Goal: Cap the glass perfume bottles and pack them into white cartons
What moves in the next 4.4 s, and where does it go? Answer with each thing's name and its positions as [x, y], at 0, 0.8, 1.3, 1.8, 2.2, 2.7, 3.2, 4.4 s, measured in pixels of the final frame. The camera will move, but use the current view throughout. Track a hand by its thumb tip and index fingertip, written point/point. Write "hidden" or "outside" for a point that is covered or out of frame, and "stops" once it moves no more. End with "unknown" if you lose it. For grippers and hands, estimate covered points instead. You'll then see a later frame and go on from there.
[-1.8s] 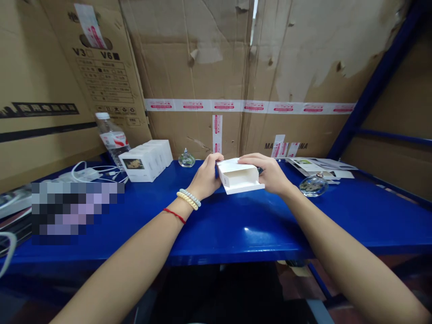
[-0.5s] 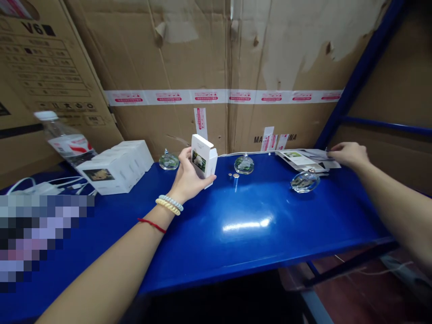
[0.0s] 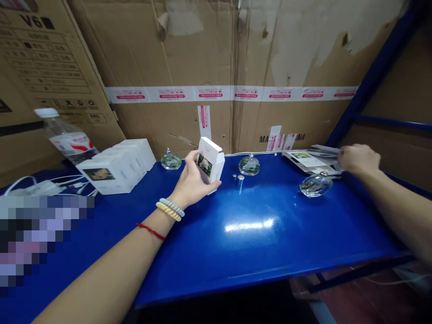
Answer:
white carton with flower picture: [211, 162] [197, 176] [190, 203] stops
white folded cardboard insert: [328, 150] [229, 128] [224, 150] [217, 154] [208, 163] [208, 165] [207, 166] [215, 174]
left hand: [218, 183]/[200, 152] [206, 193]/[196, 153] [188, 165]/[169, 138] [194, 164]/[188, 153] [192, 158]/[188, 148] [206, 171]/[193, 144] [192, 166]/[193, 134] [211, 171]/[201, 145]
right hand: [340, 155]/[338, 154] [246, 141]/[248, 139] [248, 144]/[246, 140] [240, 144]/[239, 140] [203, 176]/[211, 144] [205, 197]/[205, 143] [204, 204]/[205, 144] [208, 184]/[207, 154]

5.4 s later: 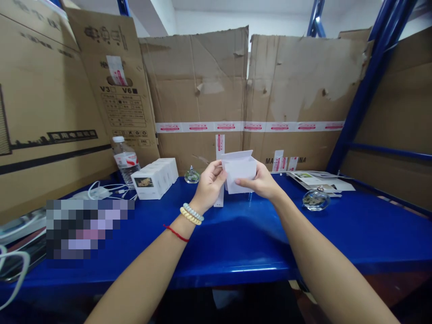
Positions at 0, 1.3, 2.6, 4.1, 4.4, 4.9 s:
white folded cardboard insert: [240, 173] [232, 174] [245, 185] [234, 157] [238, 158] [237, 165]
left hand: [230, 170]/[228, 162] [236, 174]/[223, 156] [238, 184]/[234, 176] [223, 170]/[221, 171] [236, 177]/[230, 171] [227, 172]/[229, 180]
right hand: [236, 181]/[235, 164] [231, 181]/[227, 165] [249, 188]/[233, 168] [250, 156]/[245, 158] [254, 156]/[251, 157] [251, 159]/[249, 159]

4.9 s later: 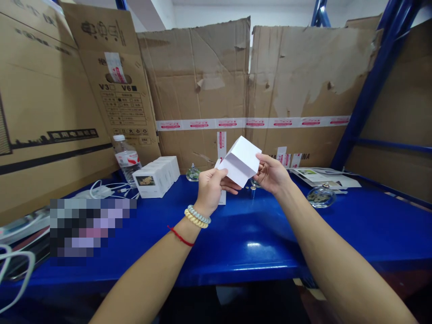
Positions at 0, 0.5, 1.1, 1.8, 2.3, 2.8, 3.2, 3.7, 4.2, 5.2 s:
white carton with flower picture: [222, 193] [222, 193] [222, 193] [221, 182] [223, 178] [225, 183] [227, 187] [229, 189] [236, 193] [232, 195]
white folded cardboard insert: [240, 162] [241, 161] [250, 157] [256, 153] [246, 157] [244, 157] [244, 156] [242, 158] [240, 152] [245, 159]
left hand: [229, 169]/[232, 177] [215, 168]/[218, 182] [226, 183]/[209, 160] [228, 192]/[214, 161] [232, 192]/[219, 165] [237, 195]/[216, 166] [241, 198]/[218, 170] [236, 189]/[222, 172] [241, 194]/[225, 178] [240, 194]/[229, 175]
right hand: [254, 155]/[252, 156] [254, 156]/[251, 159] [260, 155]/[263, 158] [267, 150]/[269, 155] [259, 154]/[257, 157] [255, 155]/[255, 159] [255, 154]/[255, 159] [251, 159]/[251, 162] [253, 153]/[250, 156] [254, 160]/[255, 161]

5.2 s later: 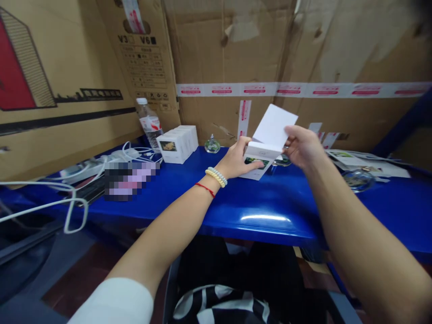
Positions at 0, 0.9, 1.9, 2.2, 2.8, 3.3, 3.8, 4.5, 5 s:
white carton with flower picture: [258, 161] [263, 162] [257, 164] [254, 166] [251, 163] [249, 161] [246, 161] [250, 158] [252, 160]
white folded cardboard insert: [274, 129] [273, 131] [265, 134] [257, 145] hidden hidden hidden hidden hidden
left hand: [262, 165]/[253, 145] [261, 165]/[256, 152] [263, 163]/[244, 142] [260, 164]/[249, 130] [257, 160]/[249, 142] [256, 162]/[248, 139] [238, 156]/[240, 142] [245, 150]/[243, 148] [246, 138]/[235, 145]
right hand: [284, 130]/[285, 132] [280, 132]/[290, 138] [271, 142]/[268, 135] [263, 155]/[264, 148] [270, 147]/[264, 152] [254, 152]/[264, 151] [256, 151]/[257, 151] [261, 143]/[260, 150] [263, 146]/[277, 149]

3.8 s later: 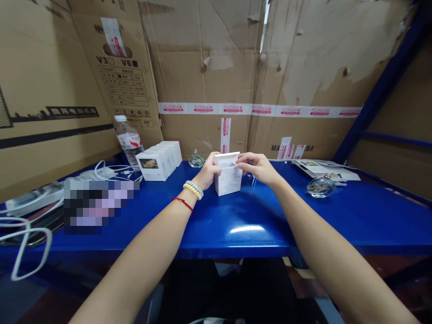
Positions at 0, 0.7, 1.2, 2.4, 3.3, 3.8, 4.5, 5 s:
white carton with flower picture: [229, 176] [232, 173] [233, 175] [233, 175] [228, 167] stops
left hand: [220, 172]/[222, 158] [227, 166]/[225, 164] [226, 156]/[217, 162] [232, 178]/[228, 157] [227, 172]/[220, 150] [227, 172]/[220, 153] [197, 164]/[192, 151] [199, 170]/[193, 162]
right hand: [236, 167]/[237, 166] [240, 159]/[241, 166] [242, 162]/[255, 164] [242, 157]/[241, 158] [253, 157]/[253, 155] [250, 165]/[246, 161] [235, 172]/[245, 146] [242, 165]/[247, 141]

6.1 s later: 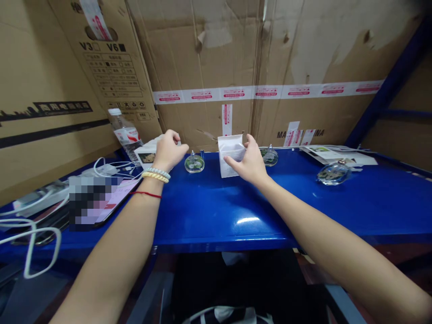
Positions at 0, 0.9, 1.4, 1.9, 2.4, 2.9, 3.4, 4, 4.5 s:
white carton with flower picture: [231, 157] [234, 164] [231, 162] [229, 162] [229, 162] [229, 162] [229, 162] [221, 157] [222, 156]
round glass perfume bottle: [194, 163] [194, 163] [194, 163] [194, 163] [195, 159] [196, 155] [200, 155] [200, 155] hidden
round glass perfume bottle: [269, 157] [269, 157] [269, 157] [269, 157] [270, 156] [270, 156] [271, 158] [282, 170] [242, 179]
left hand: [187, 151]/[185, 144] [220, 166]/[224, 152] [230, 172]/[223, 150] [186, 158]/[179, 153] [192, 163]/[189, 160] [190, 159]/[188, 153] [205, 156]/[200, 144] [221, 169]/[218, 156] [210, 146]/[199, 145]
right hand: [226, 157]/[245, 134] [249, 168]/[228, 149] [246, 165]/[230, 147] [279, 144]/[279, 136] [266, 158]/[269, 149] [268, 159]/[269, 149] [269, 160]/[269, 153] [282, 171]/[280, 165] [254, 174]/[244, 166]

